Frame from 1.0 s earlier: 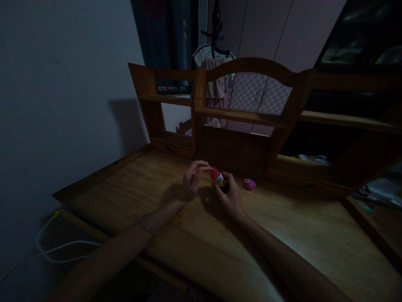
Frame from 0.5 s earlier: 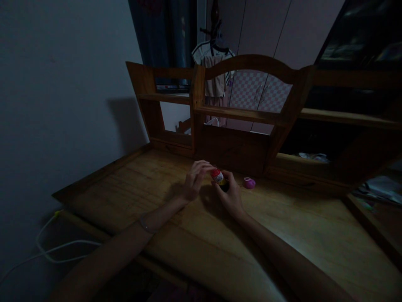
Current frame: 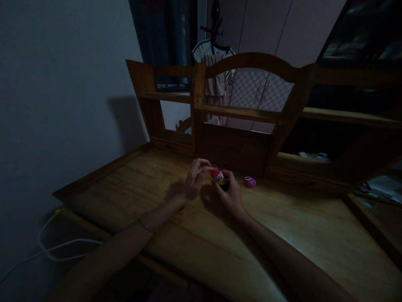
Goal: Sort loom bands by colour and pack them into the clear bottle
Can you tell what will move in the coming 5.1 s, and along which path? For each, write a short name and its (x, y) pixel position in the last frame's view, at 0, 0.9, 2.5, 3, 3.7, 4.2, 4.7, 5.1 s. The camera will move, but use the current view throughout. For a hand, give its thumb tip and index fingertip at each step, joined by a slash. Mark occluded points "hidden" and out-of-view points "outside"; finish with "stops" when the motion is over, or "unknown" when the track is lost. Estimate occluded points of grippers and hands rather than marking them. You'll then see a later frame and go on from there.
clear bottle of loom bands: (220, 179) (220, 178) (360, 231) (354, 232) (328, 179) (277, 194) (268, 204) (271, 205)
pink bottle cap with loop: (250, 182) (250, 182) (250, 182) (250, 182) (251, 184) (240, 183) (243, 193) (245, 195)
left hand: (206, 169)/(216, 170) (200, 165)/(211, 163) unknown
right hand: (216, 182)/(220, 173) (217, 181)/(220, 173) (347, 234)/(355, 227) (341, 231)/(348, 224) (325, 185)/(328, 173) (275, 201)/(280, 191) (266, 212)/(264, 197) (268, 209)/(264, 204)

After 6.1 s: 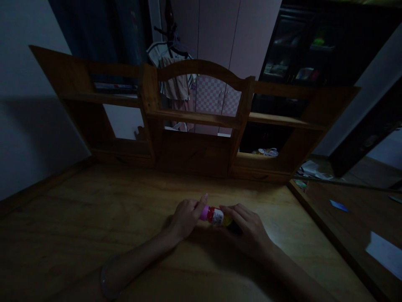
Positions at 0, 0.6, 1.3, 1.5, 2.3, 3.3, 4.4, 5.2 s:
clear bottle of loom bands: (224, 219) (231, 212) (231, 208) stops
pink bottle cap with loop: (204, 213) (211, 201) (213, 198) stops
left hand: (209, 205)/(205, 211) (212, 202)/(213, 196) (200, 189)/(202, 187) (200, 189)/(197, 193) (204, 193)/(202, 193) (203, 193)/(202, 193) (198, 192)/(200, 193) (199, 192)/(200, 193)
right hand: (223, 228)/(219, 209) (226, 216)/(226, 206) (227, 210)/(226, 208) (228, 210)/(226, 208) (230, 206)/(228, 207) (228, 208)/(227, 209) stops

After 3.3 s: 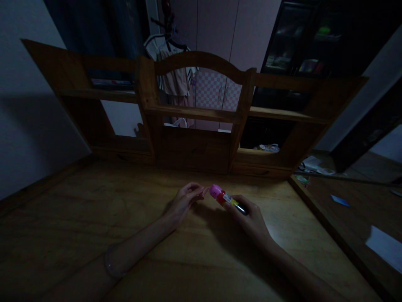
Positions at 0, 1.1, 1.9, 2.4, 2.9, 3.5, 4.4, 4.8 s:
left hand: (203, 189)/(202, 189) (199, 188)/(200, 189) (200, 188)/(201, 188) (199, 188)/(201, 189) (199, 188)/(200, 189) (208, 190)/(211, 187) (204, 190)/(205, 189) (203, 188)/(205, 189)

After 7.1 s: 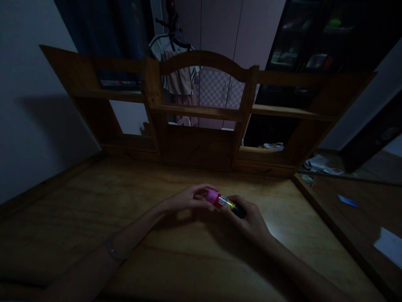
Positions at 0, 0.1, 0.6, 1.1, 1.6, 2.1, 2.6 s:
clear bottle of loom bands: (230, 206) (230, 204) (231, 206) (232, 204) (232, 203) (233, 203) (243, 188)
pink bottle cap with loop: (212, 196) (213, 195) (213, 197) (214, 196) (215, 196) (215, 195) (231, 178)
left hand: (212, 204)/(218, 193) (210, 212)/(217, 177) (214, 209)/(220, 187) (217, 200)/(221, 193) (217, 202)/(221, 192) (217, 200)/(221, 191) (207, 182)/(200, 190)
right hand: (225, 209)/(225, 202) (227, 208)/(226, 200) (228, 211)/(225, 201) (227, 206)/(226, 201) (228, 208)/(225, 199) (228, 204)/(224, 201) (243, 188)/(241, 189)

